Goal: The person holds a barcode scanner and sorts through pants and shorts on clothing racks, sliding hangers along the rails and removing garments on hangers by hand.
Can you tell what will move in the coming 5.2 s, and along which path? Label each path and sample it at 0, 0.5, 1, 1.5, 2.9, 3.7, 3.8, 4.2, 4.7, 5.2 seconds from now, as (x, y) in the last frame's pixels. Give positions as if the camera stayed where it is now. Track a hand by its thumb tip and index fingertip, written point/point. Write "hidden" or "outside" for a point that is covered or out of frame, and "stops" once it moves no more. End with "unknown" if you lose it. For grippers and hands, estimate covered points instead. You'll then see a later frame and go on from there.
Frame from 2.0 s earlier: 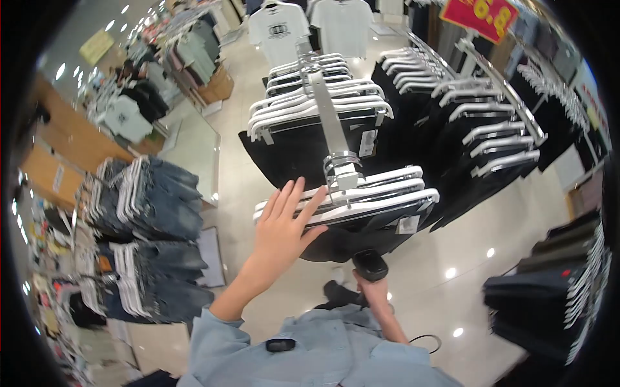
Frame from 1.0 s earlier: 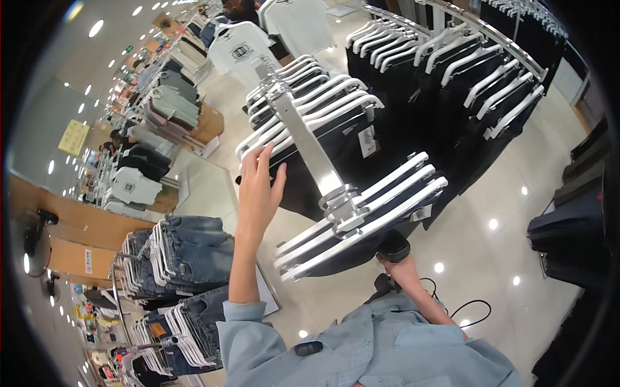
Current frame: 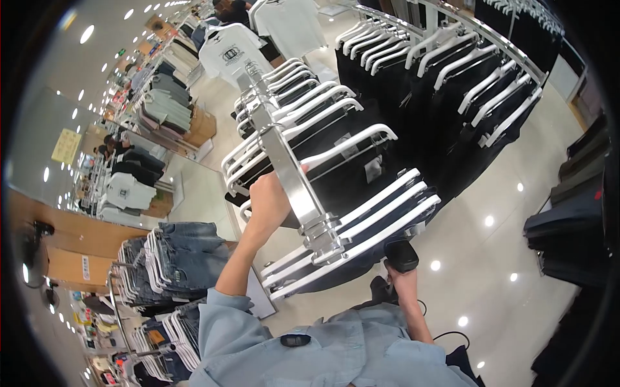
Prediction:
black barcode scanner: (400, 257) (403, 272) (375, 303) (332, 345) (376, 302) (460, 295) (467, 296) (460, 294) (458, 289) (451, 286)
black shorts on white hanger: (325, 179) (291, 206) (259, 306) (257, 351) (279, 348) (374, 296) (382, 281) (386, 250) (377, 230) (377, 239)
left hand: (306, 169)/(293, 179) (250, 206)/(243, 215) (208, 330)/(214, 338) (220, 369)/(225, 377) (257, 363)/(246, 365) (340, 342)/(327, 328) (349, 327)/(334, 315) (356, 289)/(335, 285) (344, 252)/(321, 255) (353, 267)/(333, 266)
right hand: (385, 261)/(389, 268) (388, 278)/(391, 279) (366, 315)/(373, 310) (329, 356)/(332, 350) (375, 316)/(381, 306) (443, 296)/(443, 299) (449, 295)/(449, 299) (442, 294)/(443, 297) (441, 291)/(442, 293) (433, 288)/(435, 292)

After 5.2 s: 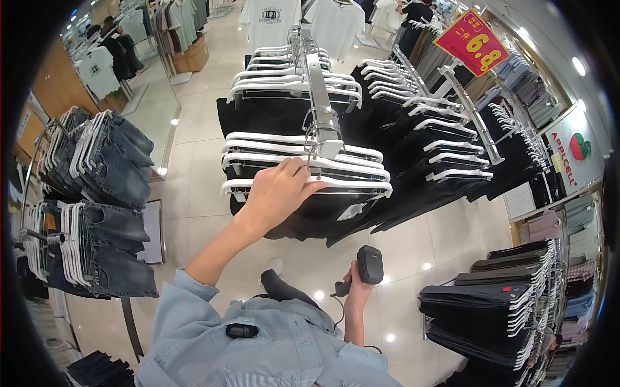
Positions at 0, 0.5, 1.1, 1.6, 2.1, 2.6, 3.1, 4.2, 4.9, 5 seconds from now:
black barcode scanner: (369, 266) (364, 266) (353, 253) (348, 239) (343, 236) (324, 254) (264, 282) (248, 290) (300, 295) (314, 295)
black shorts on white hanger: (312, 210) (295, 210) stops
black shorts on white hanger: (283, 112) (283, 112) (283, 112) (291, 119) (281, 128) (202, 221) (184, 284) (186, 289) (230, 305) (241, 301)
left hand: (320, 186)/(303, 181) (297, 142)/(294, 136) (295, 135)/(286, 139) (289, 92)/(284, 82) (290, 91)/(273, 95) (183, 208)/(180, 216) (152, 281)/(152, 288) (148, 295)/(146, 299) (210, 308)/(198, 303) (222, 302)/(209, 297)
right hand: (353, 263)/(353, 267) (347, 263)/(348, 266) (336, 250)/(338, 255) (333, 237)/(332, 240) (328, 234)/(328, 237) (306, 256)/(309, 259) (259, 293)/(262, 287) (244, 305)/(246, 294) (279, 303)/(281, 294) (292, 301)/(293, 293)

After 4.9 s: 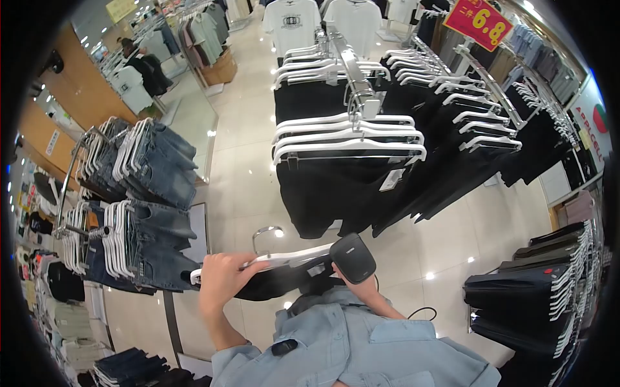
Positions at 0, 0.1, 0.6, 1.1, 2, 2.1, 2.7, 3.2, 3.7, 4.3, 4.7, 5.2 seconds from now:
black barcode scanner: (353, 258) (367, 255) (421, 205) (418, 162) (410, 164) (409, 164) (405, 167) (396, 142) (388, 117) (395, 141) (397, 156) (392, 160)
black shorts on white hanger: (339, 186) (339, 186) (339, 186) (339, 186) (339, 186) (339, 186) (339, 186) (339, 186) (339, 186) (339, 186) (339, 186) (344, 134)
black shorts on white hanger: (283, 277) (294, 272) (343, 214) (358, 161) (357, 151) (357, 151) (353, 148) (345, 135) (336, 121) (343, 128) (343, 138) (343, 138)
left hand: (267, 263)/(254, 262) (281, 253)/(267, 252) (350, 187)/(332, 189) (360, 137)/(344, 141) (359, 139)/(344, 137) (358, 138)/(344, 136) (356, 138)/(345, 134) (351, 124)/(342, 119) (345, 103)/(336, 102) (345, 117)/(340, 115) (338, 108)/(338, 104) (339, 108)/(338, 94)
right hand: (333, 268)/(334, 258) (346, 262)/(347, 254) (399, 201)/(399, 202) (396, 156)/(398, 151) (389, 157)/(390, 153) (389, 158)/(390, 153) (383, 160)/(386, 156) (376, 138)/(381, 137) (369, 119)/(373, 115) (374, 141)/(377, 138) (376, 151)/(381, 149) (371, 156)/(377, 148)

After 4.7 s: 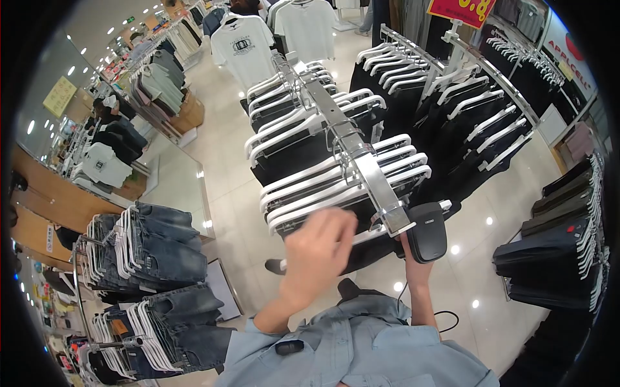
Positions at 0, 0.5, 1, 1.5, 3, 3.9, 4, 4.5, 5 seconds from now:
black barcode scanner: (425, 232) (421, 240) (416, 248) (413, 255) (422, 253) (419, 247) (419, 247) (428, 256) (432, 269)
black shorts on white hanger: (339, 201) (351, 204) (354, 205) (361, 215) (346, 212) stops
black shorts on white hanger: (306, 149) (306, 149) (306, 149) (306, 149) (306, 149) (311, 139) (310, 142) (312, 148) (266, 178)
left hand: (351, 223)/(349, 219) (347, 206)/(341, 187) (350, 211)/(340, 198) (353, 220)/(354, 211) (330, 164)/(327, 163) (306, 133)/(299, 126) (311, 134)/(303, 126) (304, 136)/(297, 132) (270, 164)/(263, 161)
right hand: (400, 232)/(404, 226) (396, 241)/(401, 229) (391, 250)/(394, 238) (389, 257)/(390, 247) (398, 255)/(401, 248) (395, 250)/(397, 243) (396, 250)/(398, 244) (405, 259)/(406, 253) (411, 272)/(412, 268)

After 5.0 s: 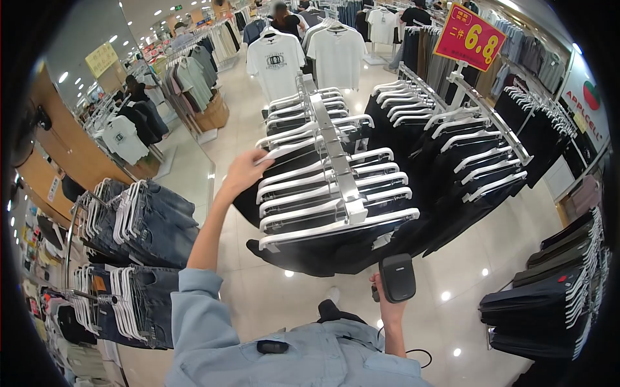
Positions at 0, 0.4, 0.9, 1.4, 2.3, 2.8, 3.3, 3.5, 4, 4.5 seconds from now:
black barcode scanner: (396, 279) (378, 289) (314, 330) (290, 345) (299, 351) (302, 354) (300, 340) (296, 334) (340, 298) (339, 265)
black shorts on white hanger: (266, 174) (229, 260) (191, 340) (194, 366) (178, 385) (187, 370) (183, 359) (188, 351) (212, 285) (236, 212)
left hand: (271, 161)/(267, 158) (201, 253)/(198, 255) (164, 327)/(163, 332) (164, 352)/(163, 359) (106, 354)/(121, 365) (119, 351)/(125, 358) (128, 353)/(129, 356) (138, 342)/(137, 349) (175, 270)/(168, 268) (222, 190)/(215, 186)
right hand: (375, 277)/(377, 274) (362, 295)/(365, 290) (309, 343)/(308, 333) (288, 359)/(286, 348) (296, 364)/(296, 355) (300, 367)/(299, 357) (298, 354)/(296, 343) (299, 347)/(299, 337) (342, 308)/(345, 303) (333, 269)/(333, 262)

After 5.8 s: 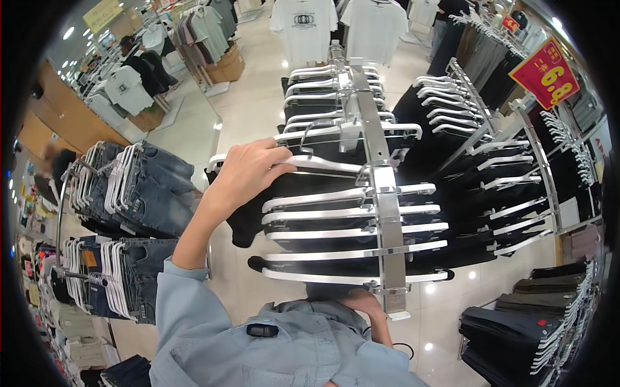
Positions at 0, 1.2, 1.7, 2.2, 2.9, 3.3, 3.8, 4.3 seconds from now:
black barcode scanner: (327, 291) (329, 292) (328, 291) (320, 289) (308, 289) (288, 312) (248, 329) (222, 322)
black shorts on white hanger: (286, 182) (345, 169) stops
black shorts on white hanger: (334, 145) (334, 145) (340, 139) (340, 139) (272, 163) (211, 213) (159, 265) (145, 295)
left hand: (291, 169)/(286, 158) (326, 166)/(324, 162) (329, 138)/(325, 129) (344, 139)/(335, 133) (273, 143)/(267, 138) (164, 189)/(164, 187) (120, 254)/(122, 250) (103, 286)/(105, 283)
right hand: (334, 299)/(340, 288) (324, 305)/(330, 287) (323, 302)/(327, 283) (316, 299)/(323, 281) (302, 300)/(313, 277) (278, 323)/(288, 317) (239, 338)/(248, 332) (214, 328)/(222, 328)

